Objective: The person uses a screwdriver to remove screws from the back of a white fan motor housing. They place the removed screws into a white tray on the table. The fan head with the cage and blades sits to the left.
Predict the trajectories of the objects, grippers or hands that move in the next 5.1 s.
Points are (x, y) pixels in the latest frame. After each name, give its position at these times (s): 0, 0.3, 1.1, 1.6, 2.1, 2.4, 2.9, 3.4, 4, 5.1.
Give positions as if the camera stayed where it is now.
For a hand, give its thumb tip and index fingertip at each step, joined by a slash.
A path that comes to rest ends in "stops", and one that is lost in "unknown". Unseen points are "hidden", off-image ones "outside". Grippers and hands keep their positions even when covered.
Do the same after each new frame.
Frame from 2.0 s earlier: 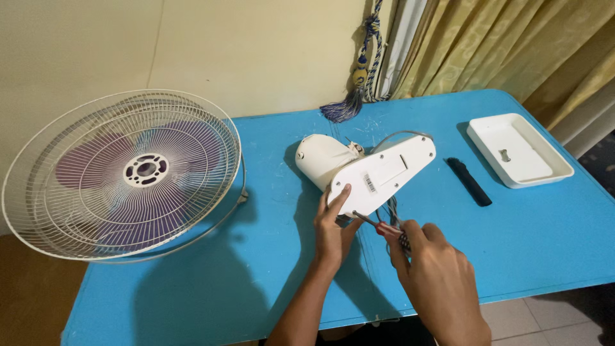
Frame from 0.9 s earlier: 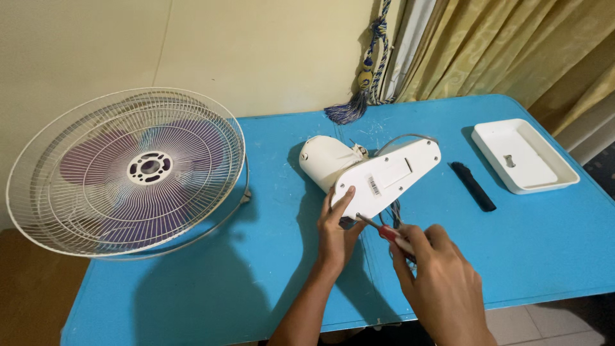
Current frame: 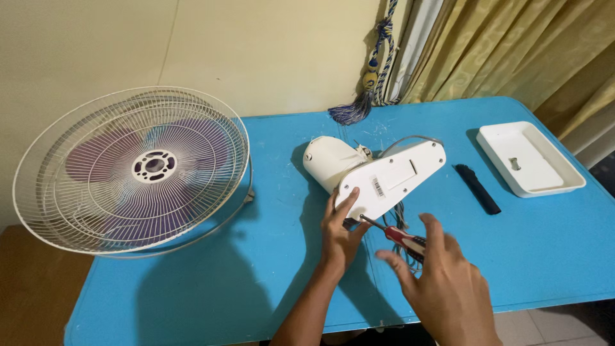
white fan motor housing with base: (378, 175) (376, 175) (378, 175) (377, 176) (373, 173) (371, 171) (372, 171) (372, 171) (371, 168) (366, 169)
screwdriver with red, white and black handle: (397, 236) (390, 238) (398, 238) (396, 240) (397, 236) (397, 236) (399, 232) (397, 232) (403, 232) (439, 213)
right hand: (389, 253)/(425, 222) (394, 255)/(399, 228) (401, 253)/(431, 230) (390, 259)/(418, 223) (400, 254)/(412, 225) (396, 237)/(422, 252) (384, 231)/(410, 203) (383, 239)/(408, 205) (405, 226)/(419, 221) (424, 221)/(433, 221)

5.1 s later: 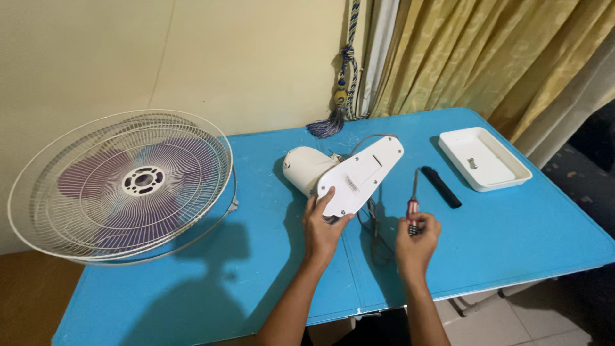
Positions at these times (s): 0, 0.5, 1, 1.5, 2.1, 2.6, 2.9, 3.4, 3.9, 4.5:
screwdriver with red, white and black handle: (413, 209) (394, 213) (401, 208) stops
small metal screw: (343, 211) (343, 211) (343, 211) (347, 212) (357, 208) (429, 189) (479, 175) (477, 180) hidden hidden
left hand: (353, 216)/(336, 186) (355, 216)/(336, 187) (355, 216)/(338, 188) (349, 216)/(340, 187) (352, 212)/(345, 187) (370, 213)/(354, 184) (373, 214)/(358, 184) (372, 214)/(356, 186) (373, 211)/(356, 183) (364, 213)/(347, 185)
right hand: (404, 220)/(411, 219) (387, 224)/(388, 214) (360, 215)/(363, 208) (349, 218)/(351, 210) (357, 214)/(360, 207) (428, 190)/(434, 186) (478, 175)/(483, 173) (475, 182)/(478, 179) (480, 181)/(479, 177) (436, 191)/(439, 183)

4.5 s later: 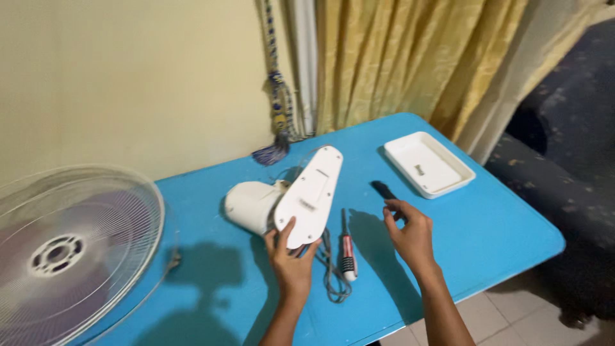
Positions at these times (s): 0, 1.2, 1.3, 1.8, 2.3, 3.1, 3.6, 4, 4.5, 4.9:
white fan motor housing with base: (293, 200) (291, 209) (291, 209) (293, 212) stops
screwdriver with red, white and black handle: (346, 246) (343, 243) (344, 245) (345, 243) (289, 277) (289, 276) (274, 272) (277, 267) stops
left hand: (319, 244)/(297, 218) (294, 247)/(282, 226) (293, 246)/(280, 226) (286, 248)/(264, 223) (282, 247)/(258, 226) (284, 250)/(261, 227) (283, 250)/(262, 228) (281, 250)/(260, 225) (284, 241)/(263, 220) (283, 243)/(263, 220)
right hand: (386, 210)/(387, 201) (342, 257)/(346, 240) (342, 256)/(347, 243) (359, 251)/(362, 242) (312, 279)/(313, 271) (310, 277)/(311, 267) (293, 267)/(306, 250) (288, 257)/(308, 261) (289, 261)/(306, 260) (290, 266)/(293, 252)

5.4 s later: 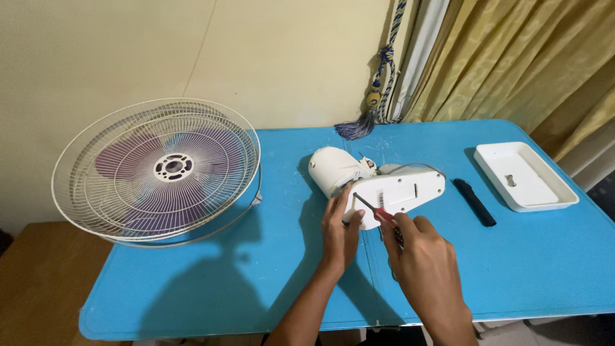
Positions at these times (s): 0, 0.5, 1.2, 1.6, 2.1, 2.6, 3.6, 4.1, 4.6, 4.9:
right hand: (383, 227)/(397, 227) (382, 224)/(399, 228) (389, 226)/(406, 238) (381, 229)/(379, 212) (383, 232)/(390, 218) (385, 224)/(402, 237) (386, 232)/(381, 212) (385, 225)/(389, 213) (389, 217)/(402, 221) (381, 231)/(385, 208)

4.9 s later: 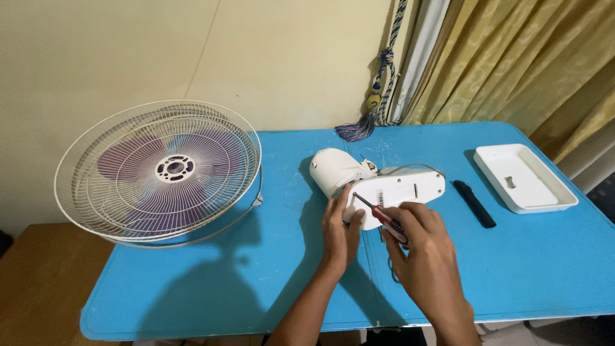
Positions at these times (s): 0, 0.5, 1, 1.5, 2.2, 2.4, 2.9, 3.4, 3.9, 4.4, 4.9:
screwdriver with red, white and black handle: (382, 214) (385, 216) (387, 216) (388, 216) (390, 215) (389, 216) (393, 217) (395, 220) (408, 223) (454, 225) (462, 239)
right hand: (382, 231)/(386, 209) (388, 234)/(397, 218) (392, 222)/(406, 225) (390, 228)/(410, 231) (391, 222)/(409, 226) (394, 232)/(403, 210) (398, 229)/(410, 216) (399, 230)/(405, 216) (414, 232)/(421, 224) (450, 239)/(457, 232) (445, 256)/(447, 247)

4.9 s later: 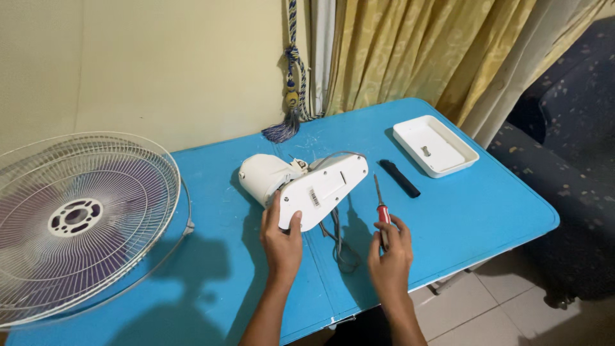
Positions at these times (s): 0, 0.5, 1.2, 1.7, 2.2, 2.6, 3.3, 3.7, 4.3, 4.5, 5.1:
screwdriver with red, white and black handle: (384, 216) (373, 221) (364, 225) (364, 225) (364, 225) (364, 225) (364, 225) (364, 225) (364, 225) (364, 225) hidden
small metal screw: (286, 199) (286, 199) (286, 199) (286, 199) (289, 196) (290, 197) (289, 196) (290, 197) (290, 197) (294, 197) (343, 182)
right hand: (377, 233)/(377, 225) (366, 241)/(364, 227) (353, 232)/(360, 217) (302, 212)/(304, 200) (289, 203)/(291, 197) (289, 203)/(290, 198) (288, 202)/(292, 193) (288, 202)/(292, 199) (288, 203)/(293, 196) (295, 205)/(298, 197) (342, 184)/(347, 178)

